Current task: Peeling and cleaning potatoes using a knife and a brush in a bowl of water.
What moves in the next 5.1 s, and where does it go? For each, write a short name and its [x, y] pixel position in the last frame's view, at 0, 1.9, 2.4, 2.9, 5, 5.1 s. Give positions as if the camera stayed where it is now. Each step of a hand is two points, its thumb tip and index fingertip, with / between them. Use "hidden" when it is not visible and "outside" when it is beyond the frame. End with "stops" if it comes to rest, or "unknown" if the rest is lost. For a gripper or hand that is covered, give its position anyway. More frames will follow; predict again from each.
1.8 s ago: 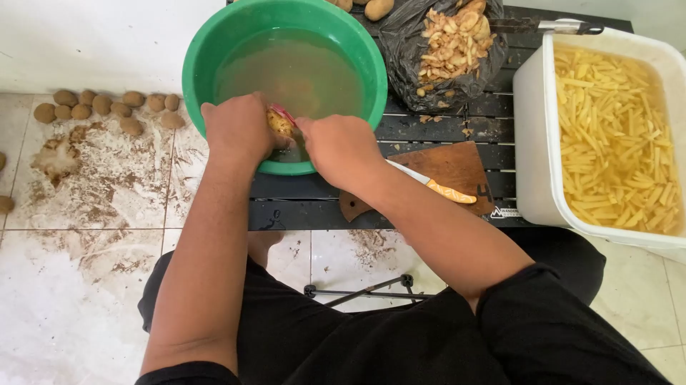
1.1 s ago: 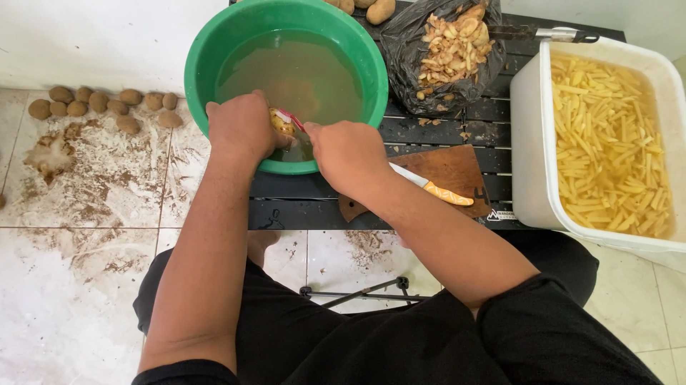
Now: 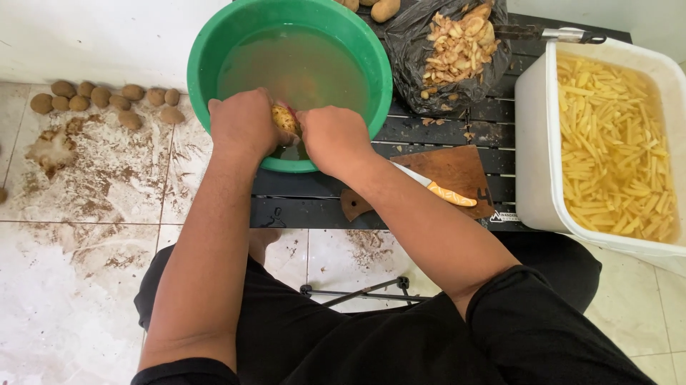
pink toothbrush: [295, 117] [393, 125] stops
right hand: [305, 123]/[320, 143] [527, 242]/[462, 257] unknown

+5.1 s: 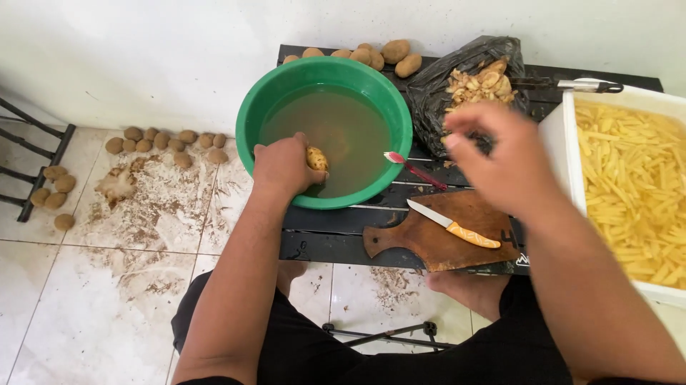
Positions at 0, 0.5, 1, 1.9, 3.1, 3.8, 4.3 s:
pink toothbrush: [414, 170] [400, 148] [377, 154] [336, 167] [334, 171] [319, 163] [329, 166]
right hand: [457, 141]/[454, 122] [413, 168]/[409, 147] [349, 165]/[339, 156] [352, 177]/[340, 167] [350, 180]/[341, 173] [340, 174]/[337, 184] [346, 176]/[342, 182]

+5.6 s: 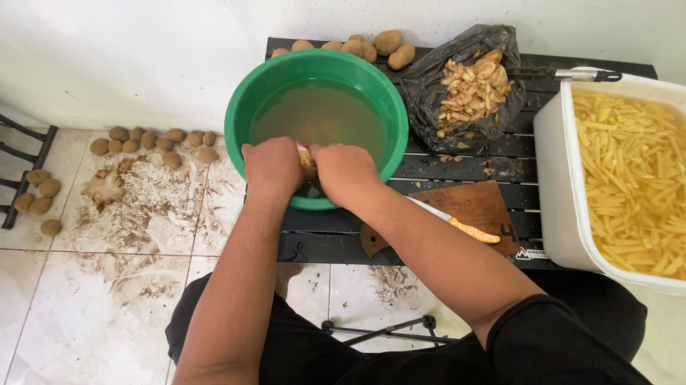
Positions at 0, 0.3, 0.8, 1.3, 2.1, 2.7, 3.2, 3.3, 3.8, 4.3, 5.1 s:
pink toothbrush: [305, 148] [329, 168] [318, 154] hidden hidden hidden [324, 164] [312, 160] [320, 158] [327, 158] [317, 151]
left hand: [303, 169]/[292, 162] [319, 174]/[289, 160] [304, 172]/[290, 161] [294, 171]/[289, 160] [285, 171]/[290, 171] [297, 175]/[293, 172] [313, 175]/[293, 166] [301, 169]/[293, 168] [314, 173]/[295, 163] [316, 173]/[296, 166] [302, 170]/[294, 168]
right hand: [324, 157]/[325, 172] [344, 179]/[341, 183] [335, 167]/[337, 181] [323, 152]/[315, 161] [337, 163]/[332, 170] [337, 167]/[337, 176] [345, 177]/[338, 181] [332, 172]/[328, 179] [341, 168]/[332, 170] [345, 171]/[343, 181] [334, 160]/[331, 170]

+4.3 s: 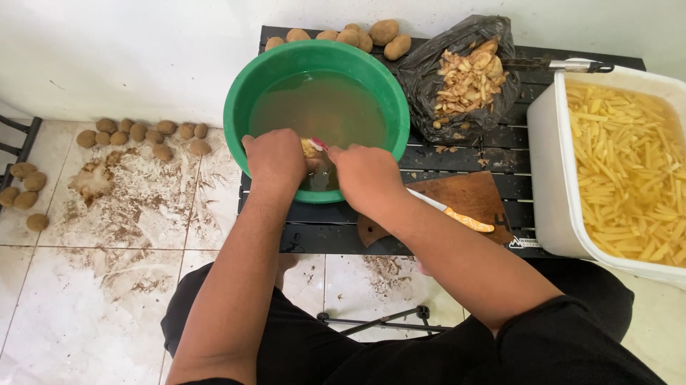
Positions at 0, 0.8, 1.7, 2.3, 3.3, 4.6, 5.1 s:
pink toothbrush: [324, 148] [314, 141] [314, 145] [314, 147] [311, 141] [305, 144] [316, 150]
left hand: [312, 163]/[292, 156] [297, 161]/[290, 159] [287, 159]/[291, 158] [305, 166]/[291, 153] [311, 165]/[290, 151] [294, 163]/[289, 158] [312, 166]/[289, 150]
right hand: [342, 161]/[340, 171] [331, 150]/[328, 160] [319, 145]/[312, 153] [335, 161]/[334, 167] [328, 150]/[327, 161] [325, 154]/[327, 168] [339, 160]/[329, 165]

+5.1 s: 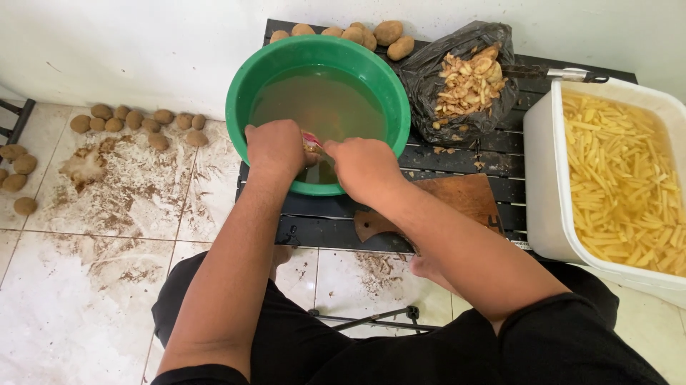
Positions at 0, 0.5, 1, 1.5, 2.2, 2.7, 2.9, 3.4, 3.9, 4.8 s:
pink toothbrush: [319, 143] [330, 153] [321, 145] [315, 135] [317, 136] [311, 138] [328, 148] [331, 140] [322, 133] [336, 149]
right hand: [341, 154]/[331, 159] [350, 161]/[342, 166] [340, 156]/[337, 163] [336, 146]/[328, 153] [339, 150]/[331, 153] [336, 150]/[327, 152] [350, 155]/[338, 155] [350, 150]/[341, 154] [342, 147]/[340, 155] [355, 158]/[348, 164]

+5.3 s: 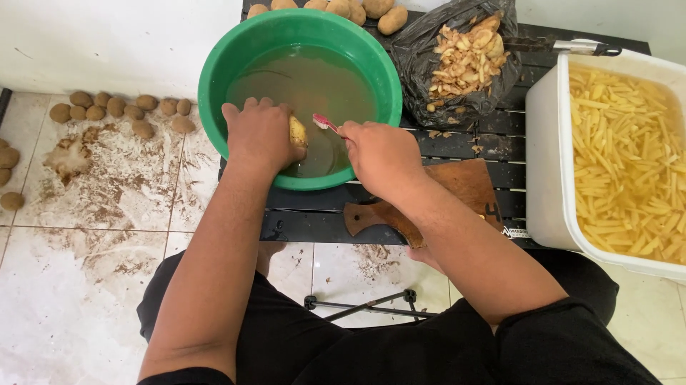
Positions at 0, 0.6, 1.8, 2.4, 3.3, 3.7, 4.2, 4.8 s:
pink toothbrush: [336, 129] [321, 142] [322, 139] [313, 132] [310, 136] [295, 128] stops
right hand: [350, 142]/[347, 146] [346, 163]/[331, 150] [341, 151]/[335, 152] [333, 147]/[327, 152] [328, 147]/[324, 153] [311, 139]/[316, 152] [319, 137]/[315, 145] [318, 141]/[316, 150]

